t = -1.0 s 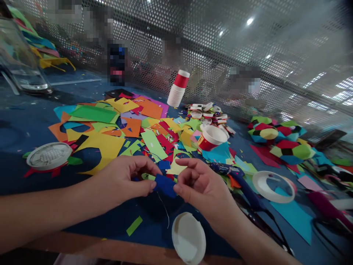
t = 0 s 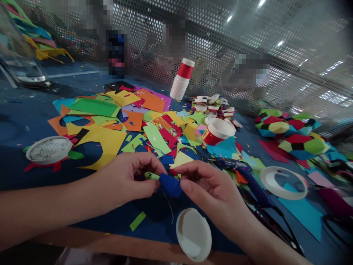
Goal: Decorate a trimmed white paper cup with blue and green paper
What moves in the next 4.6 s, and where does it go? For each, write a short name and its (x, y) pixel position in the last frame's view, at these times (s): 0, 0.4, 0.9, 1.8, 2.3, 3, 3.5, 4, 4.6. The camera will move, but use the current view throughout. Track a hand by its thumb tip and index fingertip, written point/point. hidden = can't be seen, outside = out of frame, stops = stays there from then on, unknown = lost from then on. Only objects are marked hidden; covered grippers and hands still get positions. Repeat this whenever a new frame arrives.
blue paper piece with green head strip: (169, 185) (169, 186) (169, 188) (170, 193) (173, 208) (198, 220) (202, 226) (193, 223) (191, 222)
trimmed white paper cup base: (194, 234) (194, 234) (194, 234) (194, 234) (194, 234) (194, 234) (194, 232) (191, 228) (189, 226)
left hand: (162, 186)/(160, 179) (164, 186)/(163, 182) (170, 198)/(172, 183) (164, 190)/(171, 175) (130, 240)/(150, 246) (167, 209)/(170, 210) outside/(186, 256) outside/(186, 253) outside/(186, 251)
right hand: (174, 181)/(170, 174) (171, 188)/(171, 187) (172, 191)/(179, 200) (180, 190)/(183, 201) (189, 228)/(174, 251) (203, 209)/(211, 227) (209, 217)/(225, 251) (201, 214)/(206, 230) (191, 243)/(191, 220)

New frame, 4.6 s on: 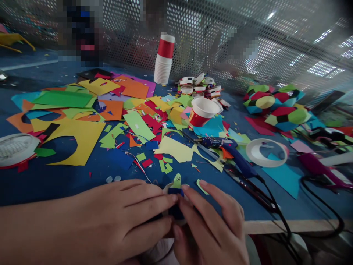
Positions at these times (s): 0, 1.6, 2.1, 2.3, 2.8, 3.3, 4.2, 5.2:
blue paper piece with green head strip: (176, 200) (174, 200) (175, 201) (175, 200) (179, 193) (170, 188) (152, 175) (143, 183)
light green paper strip: (202, 187) (202, 187) (202, 187) (202, 187) (202, 187) (202, 187) (187, 197) (165, 196)
left hand: (155, 263)/(170, 226) (148, 258)/(167, 230) (138, 244)/(164, 215) (147, 252)/(170, 229) (147, 250)/(168, 221) (169, 185)/(166, 189) (152, 174)/(151, 175) (155, 192)/(154, 191)
right hand: (178, 219)/(175, 198) (176, 224)/(174, 192) (180, 215)/(176, 192) (176, 205)/(175, 193) (200, 202)/(190, 199) (218, 197)/(211, 188) (196, 195)/(189, 200) (175, 198)/(167, 181)

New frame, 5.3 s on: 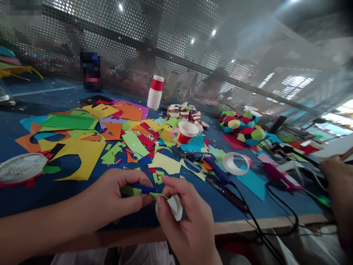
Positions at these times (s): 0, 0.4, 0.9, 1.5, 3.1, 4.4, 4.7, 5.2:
blue paper piece with green head strip: (141, 190) (142, 190) (140, 197) (136, 185) (145, 168) (145, 173) stops
light green paper strip: (158, 196) (159, 198) (162, 203) (141, 199) stops
blue hot glue gun: (211, 163) (211, 163) (211, 163) (209, 163) hidden (207, 190) stops
left hand: (150, 195)/(149, 198) (150, 196)/(150, 201) (145, 200)/(146, 205) (146, 186)/(140, 191) (148, 177)/(146, 175) (147, 179)/(145, 177) stops
right hand: (165, 198)/(160, 181) (162, 199)/(156, 199) (161, 202)/(156, 207) (206, 162)/(216, 170) unknown

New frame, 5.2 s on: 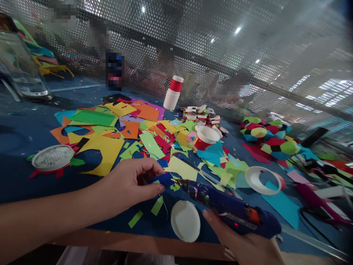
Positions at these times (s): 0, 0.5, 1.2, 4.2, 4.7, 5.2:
blue paper piece with green head strip: (163, 180) (164, 181) (163, 181) (161, 173) stops
blue hot glue gun: (232, 209) (233, 210) (233, 214) (325, 221) (293, 221) (286, 218)
left hand: (165, 186)/(162, 183) (165, 187)/(162, 185) (166, 187)/(162, 184) (166, 182)/(163, 162) (167, 183)/(163, 161) (166, 181)/(162, 166)
right hand: (209, 205)/(205, 206) (208, 206)/(205, 199) (210, 212)/(210, 221) (302, 204)/(309, 233) (292, 206)/(295, 239) unknown

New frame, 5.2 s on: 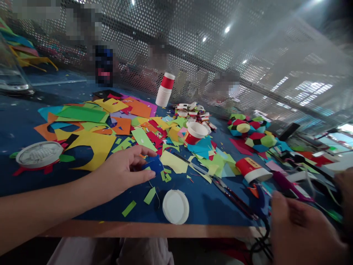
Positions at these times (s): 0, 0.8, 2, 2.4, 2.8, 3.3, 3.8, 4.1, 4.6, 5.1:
blue paper piece with green head strip: (154, 165) (151, 158) (151, 161) stops
light green paper strip: (150, 196) (149, 197) (170, 160) (164, 166) (164, 168) (161, 168) (161, 168) (163, 168) (167, 166) (168, 164)
left hand: (157, 172)/(154, 159) (154, 162)/(149, 143) (157, 166)/(154, 163) (156, 167)/(154, 168) (156, 168)/(155, 167) (155, 171)/(155, 169) (155, 172)/(155, 169) (154, 169)/(154, 165) (156, 167)/(153, 163) (156, 167)/(153, 163)

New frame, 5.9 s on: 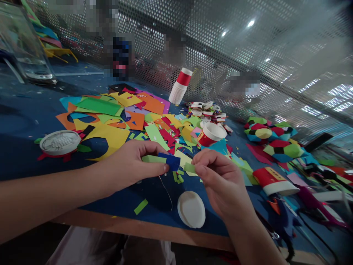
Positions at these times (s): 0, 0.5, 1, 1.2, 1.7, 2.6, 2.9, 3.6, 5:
blue paper piece with green head strip: (169, 161) (169, 162) (169, 162) (169, 162) (170, 162) (170, 162) (170, 162) (171, 174) (173, 159)
light green paper strip: (190, 168) (189, 168) (189, 167) (191, 167) (196, 165) (196, 160) (195, 162) (187, 192) (194, 168)
left hand: (174, 169)/(165, 166) (173, 169)/(164, 164) (172, 167)/(165, 164) (174, 170)/(164, 165) (174, 170)/(168, 165) (171, 170)/(168, 164) (170, 169)/(167, 165) (163, 167)/(175, 174) (170, 160)/(167, 159)
right hand: (190, 165)/(200, 171) (191, 166)/(200, 171) (191, 169)/(201, 167) (193, 170)/(201, 164) (197, 163)/(208, 157) (194, 161)/(201, 151) (194, 163)/(200, 157) (198, 191)/(196, 200) (197, 168)/(205, 168)

